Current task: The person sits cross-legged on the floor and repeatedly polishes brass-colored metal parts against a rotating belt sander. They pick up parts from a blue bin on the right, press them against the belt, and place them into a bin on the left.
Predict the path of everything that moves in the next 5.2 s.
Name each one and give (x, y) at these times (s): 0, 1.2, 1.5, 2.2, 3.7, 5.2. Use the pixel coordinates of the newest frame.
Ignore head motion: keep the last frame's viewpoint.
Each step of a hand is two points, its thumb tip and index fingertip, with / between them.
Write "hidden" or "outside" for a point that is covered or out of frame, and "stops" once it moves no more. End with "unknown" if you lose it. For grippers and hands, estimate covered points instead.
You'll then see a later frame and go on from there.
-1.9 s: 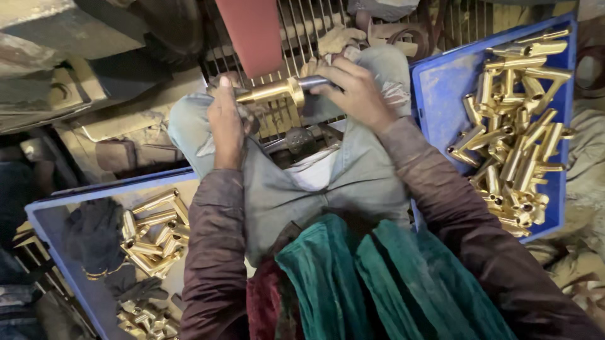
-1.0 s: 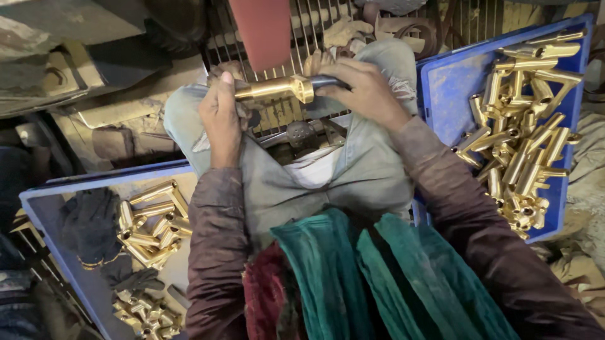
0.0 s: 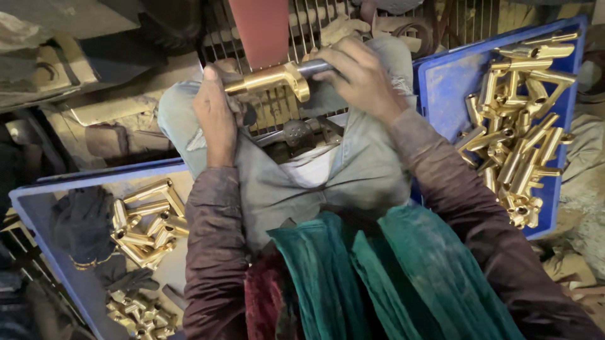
brass faucet body: (270, 79) (241, 81) (258, 83) (280, 94) (243, 80) (275, 84)
dark steel pipe handle: (316, 67) (303, 67) (304, 68) (331, 84) (303, 67) (324, 77)
dark worn gripping pad: (238, 106) hidden hidden (240, 123) hidden (239, 110)
left hand: (207, 69)/(236, 73) (200, 65)/(225, 71) (201, 67)/(228, 76) (222, 92)/(240, 97) (203, 63)/(230, 73) (207, 75)/(237, 78)
right hand: (317, 79)/(318, 59) (304, 63)/(305, 62) (303, 56)/(312, 76) (330, 93)/(327, 69) (301, 59)/(308, 66) (320, 91)/(326, 65)

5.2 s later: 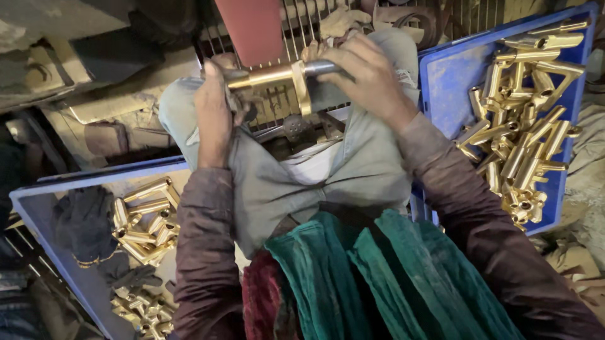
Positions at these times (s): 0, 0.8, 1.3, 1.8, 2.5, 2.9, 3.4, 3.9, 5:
brass faucet body: (274, 75) (270, 66) (274, 66) (272, 69) (278, 73) (272, 74) (266, 72) (275, 82) (270, 152)
dark steel pipe handle: (323, 67) (322, 55) (320, 61) (318, 61) (318, 65) (322, 67) (318, 56) (333, 82) (318, 196)
left hand: (206, 67)/(236, 69) (218, 49)/(244, 68) (205, 54)/(234, 72) (215, 56)/(238, 78) (222, 50)/(240, 74) (214, 63)/(244, 76) (220, 57)/(239, 77) (217, 58)/(244, 76) (234, 97)/(244, 117)
right hand: (320, 81)/(325, 55) (320, 65)/(323, 45) (323, 57)/(326, 64) (319, 72)/(325, 48) (321, 60)/(323, 55) (326, 82)/(331, 55) (318, 69)/(323, 47) (326, 94)/(327, 80) (316, 188)/(301, 200)

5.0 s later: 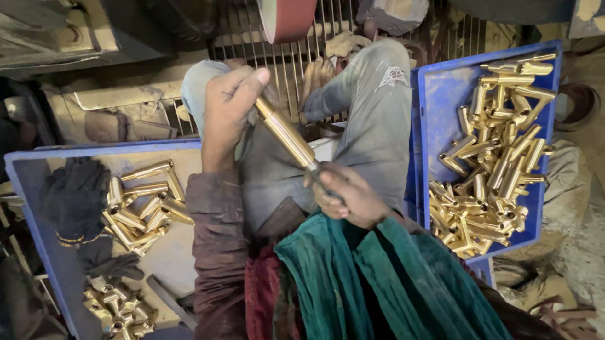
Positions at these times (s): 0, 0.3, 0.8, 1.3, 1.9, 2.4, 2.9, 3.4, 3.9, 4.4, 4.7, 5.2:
brass faucet body: (286, 134) (254, 112) (309, 108) (312, 69) (307, 59) (321, 65) (350, 119) (322, 135) (315, 125) (307, 126) (299, 143) (303, 148)
dark steel pipe handle: (326, 183) (359, 180) (348, 135) (338, 89) (327, 69) (344, 91) (384, 140) (363, 146) (361, 133) (355, 135) (331, 176) (330, 177)
dark worn gripping pad: hidden hidden (282, 103) (292, 96) hidden hidden (306, 131) (283, 136) (275, 134) (267, 138) (270, 123) (276, 96)
left hand: (261, 75)/(266, 97) (207, 63)/(222, 77) (272, 62)/(294, 87) (313, 94)/(311, 91) (302, 71)/(303, 71) (319, 91)/(316, 81) (317, 139)/(308, 115) (275, 96)/(282, 118) (263, 101)/(278, 116) (251, 113)/(268, 125) (262, 94)/(271, 109) (303, 93)/(293, 114)
right hand: (325, 174)/(308, 186) (362, 177)/(352, 189) (325, 144)/(326, 135) (320, 96)/(325, 89) (308, 75)/(311, 74) (323, 95)/(327, 92) (346, 150)/(345, 130) (339, 164)/(329, 153) (338, 148)/(327, 138) (330, 145)/(327, 127) (314, 163)/(321, 139) (310, 171)/(312, 156)

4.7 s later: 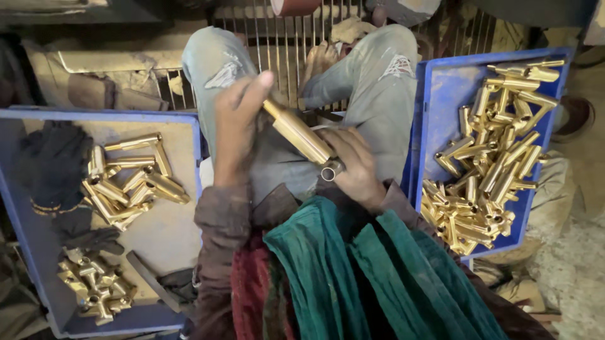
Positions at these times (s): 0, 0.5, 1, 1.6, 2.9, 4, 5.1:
brass faucet body: (300, 134) (303, 139) (302, 133) (296, 131) (291, 125) hidden (132, 181)
dark steel pipe handle: (330, 171) (328, 171) (331, 158) (328, 157) (335, 133) (359, 101) (446, 143)
dark worn gripping pad: (270, 110) (279, 80) (269, 76) hidden (231, 102) (137, 152) (282, 89)
left hand: (264, 77)/(272, 94) (309, 80)/(296, 102) (299, 68)/(291, 94) (284, 70)/(286, 95) (247, 87)/(251, 106) (121, 140)/(122, 132) (293, 84)/(280, 88)
right hand: (314, 156)/(324, 132) (307, 163)/(311, 148) (309, 157)/(311, 139) (305, 159)/(308, 143) (312, 145)/(311, 124) (340, 105)/(340, 93) (442, 143)/(454, 146)

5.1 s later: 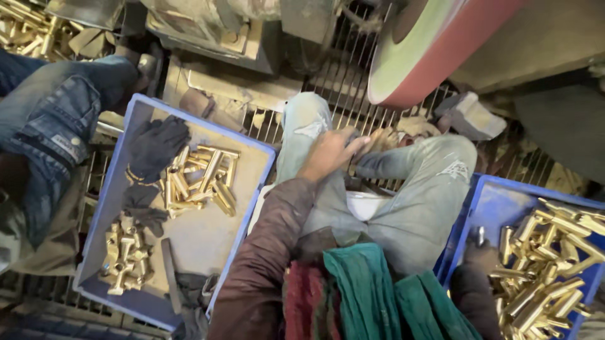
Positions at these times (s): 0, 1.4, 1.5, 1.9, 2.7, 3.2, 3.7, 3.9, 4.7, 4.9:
brass faucet body: hidden (351, 181) (342, 172) (349, 175) (382, 187) (382, 209) (374, 167) (374, 153) (379, 110) (374, 108)
dark steel pipe handle: (480, 237) (383, 193) (382, 193) (374, 207) (369, 203) (377, 195) (386, 187) (399, 177) (402, 124) (409, 125)
dark worn gripping pad: (355, 140) (331, 137) (319, 129) (329, 131) (376, 150) (397, 180) (334, 147) (322, 135) (328, 117) (328, 118)
left hand: (367, 139)/(353, 139) (316, 125)/(330, 128) (304, 121)/(318, 122) (314, 125)/(331, 125) (378, 147)/(376, 141) (400, 174)/(400, 173) (339, 141)/(336, 145) (335, 129)/(333, 136) (332, 87)/(340, 101) (329, 87)/(337, 102)
right hand: (476, 235)/(488, 243) (368, 199)/(359, 195) (373, 200)/(375, 193) (362, 208)/(372, 192) (357, 202)/(367, 191) (353, 215)/(351, 217) (372, 190)/(385, 185) (392, 183)/(399, 167) (397, 128)/(405, 116) (398, 128)/(404, 117)

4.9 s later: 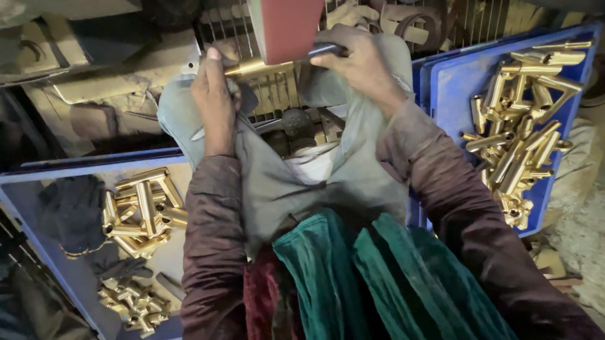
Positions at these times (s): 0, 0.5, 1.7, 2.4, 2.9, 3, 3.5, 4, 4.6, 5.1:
brass faucet body: (257, 66) (253, 71) (267, 64) (256, 69) (277, 62) (279, 62) (279, 71) (288, 63) (287, 66) (281, 73)
dark steel pipe handle: (323, 51) (319, 57) (311, 53) (334, 54) (334, 55) (334, 54) (322, 56) (343, 58) (332, 59) (336, 68)
dark worn gripping pad: (232, 89) hidden (236, 88) (240, 89) (242, 89) (246, 90) (251, 89) (255, 88) (251, 91) (248, 94)
left hand: (209, 53)/(232, 63) (210, 57)/(236, 66) (209, 50)/(238, 59) (216, 51)/(236, 66) (215, 47)/(241, 63) (221, 45)/(245, 67) (223, 46)/(244, 66) (228, 42)/(247, 74) (226, 44)/(246, 73) (223, 67)/(244, 70)
right hand: (314, 62)/(314, 44) (319, 44)/(317, 60) (321, 45)/(329, 57) (321, 52)/(321, 55) (329, 67)/(331, 48) (328, 66)/(331, 45) (328, 45)/(327, 52) (339, 68)/(345, 47) (337, 48)/(338, 55) (322, 77)/(324, 56)

